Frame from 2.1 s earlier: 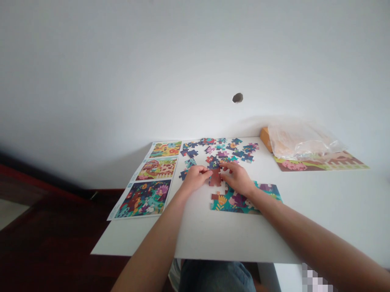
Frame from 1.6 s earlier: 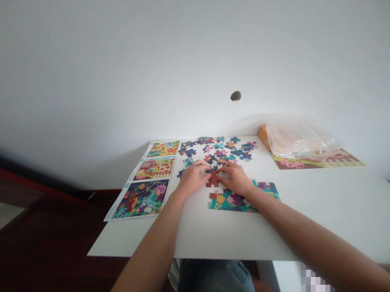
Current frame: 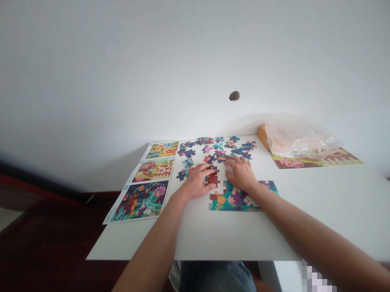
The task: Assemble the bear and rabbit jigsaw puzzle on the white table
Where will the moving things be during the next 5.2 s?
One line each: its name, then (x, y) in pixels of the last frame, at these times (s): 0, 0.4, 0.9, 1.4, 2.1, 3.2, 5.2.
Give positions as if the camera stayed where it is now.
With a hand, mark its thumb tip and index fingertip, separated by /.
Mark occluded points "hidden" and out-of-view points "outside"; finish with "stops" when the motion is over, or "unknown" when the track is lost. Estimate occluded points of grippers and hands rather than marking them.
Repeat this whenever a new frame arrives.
right hand: (228, 170)/(225, 163) (228, 171)/(224, 160) (227, 170)/(222, 163) (227, 170)/(224, 161) (227, 170)/(229, 162) (220, 175)/(216, 169) (214, 177)/(211, 171)

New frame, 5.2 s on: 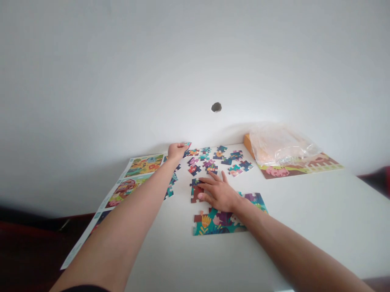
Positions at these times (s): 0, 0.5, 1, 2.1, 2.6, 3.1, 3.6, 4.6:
brown puzzle piece with teal edge: hidden (171, 170) (189, 177) (208, 185) (207, 186) (208, 185) (205, 190) (202, 197)
right hand: (198, 196)/(196, 188) (200, 193)/(198, 188) (200, 194)/(200, 184) (213, 182)/(209, 174) (212, 184)/(210, 178) (212, 183)/(210, 178) (209, 187)/(209, 184) (203, 206)/(196, 193)

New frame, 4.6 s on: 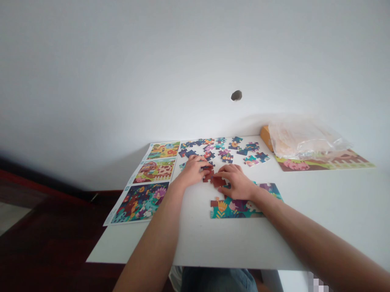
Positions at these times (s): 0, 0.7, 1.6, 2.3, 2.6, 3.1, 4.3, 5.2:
brown puzzle piece with teal edge: (218, 182) (218, 177) (214, 181) (211, 186) stops

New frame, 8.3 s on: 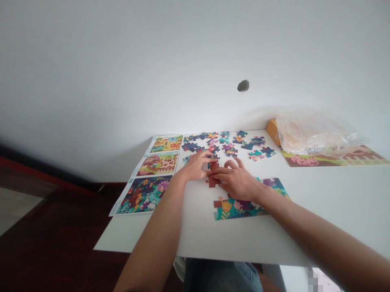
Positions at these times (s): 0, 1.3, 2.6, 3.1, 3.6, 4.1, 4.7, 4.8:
brown bear-body puzzle piece: (214, 167) (216, 167) (213, 177) (213, 176) (213, 175) (215, 171) stops
navy bear-head puzzle piece: (213, 159) (214, 158) (212, 166) (212, 167) (212, 164) stops
brown puzzle piece with teal edge: (214, 180) (215, 181) (225, 169) (226, 169) (228, 166) (222, 178) (227, 174) (227, 175)
right hand: (223, 185)/(213, 182) (219, 188)/(216, 179) (231, 167)/(227, 166) (225, 173)/(224, 167) (229, 168)/(225, 160) (228, 175)/(223, 176) (234, 177)/(224, 173) (231, 176)/(223, 173)

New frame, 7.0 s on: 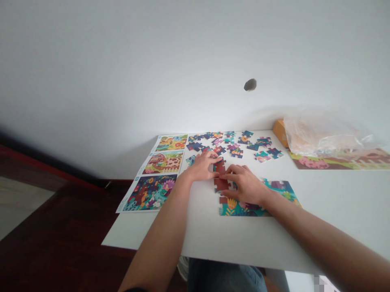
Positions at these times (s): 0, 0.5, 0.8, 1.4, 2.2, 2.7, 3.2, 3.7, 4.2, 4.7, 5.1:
dark blue puzzle piece: hidden hidden hidden hidden (237, 154) (237, 154) (236, 156) (235, 160) (242, 160) stops
left hand: (218, 175)/(224, 161) (218, 175)/(224, 162) (221, 175)/(224, 159) (219, 178)/(224, 161) (207, 157)/(208, 150) (218, 167)/(219, 157) (217, 168)/(220, 159) (216, 166)/(219, 158) (215, 162)/(216, 156) (219, 166)/(221, 156) (219, 165)/(219, 156)
right hand: (223, 193)/(219, 179) (225, 185)/(222, 176) (235, 174)/(229, 172) (234, 173)/(230, 173) (234, 172)/(231, 173) (236, 171)/(233, 172) (235, 169)/(236, 160) (237, 170)/(233, 165) (239, 167)/(239, 162) (238, 168)/(241, 158) (237, 168)/(240, 158)

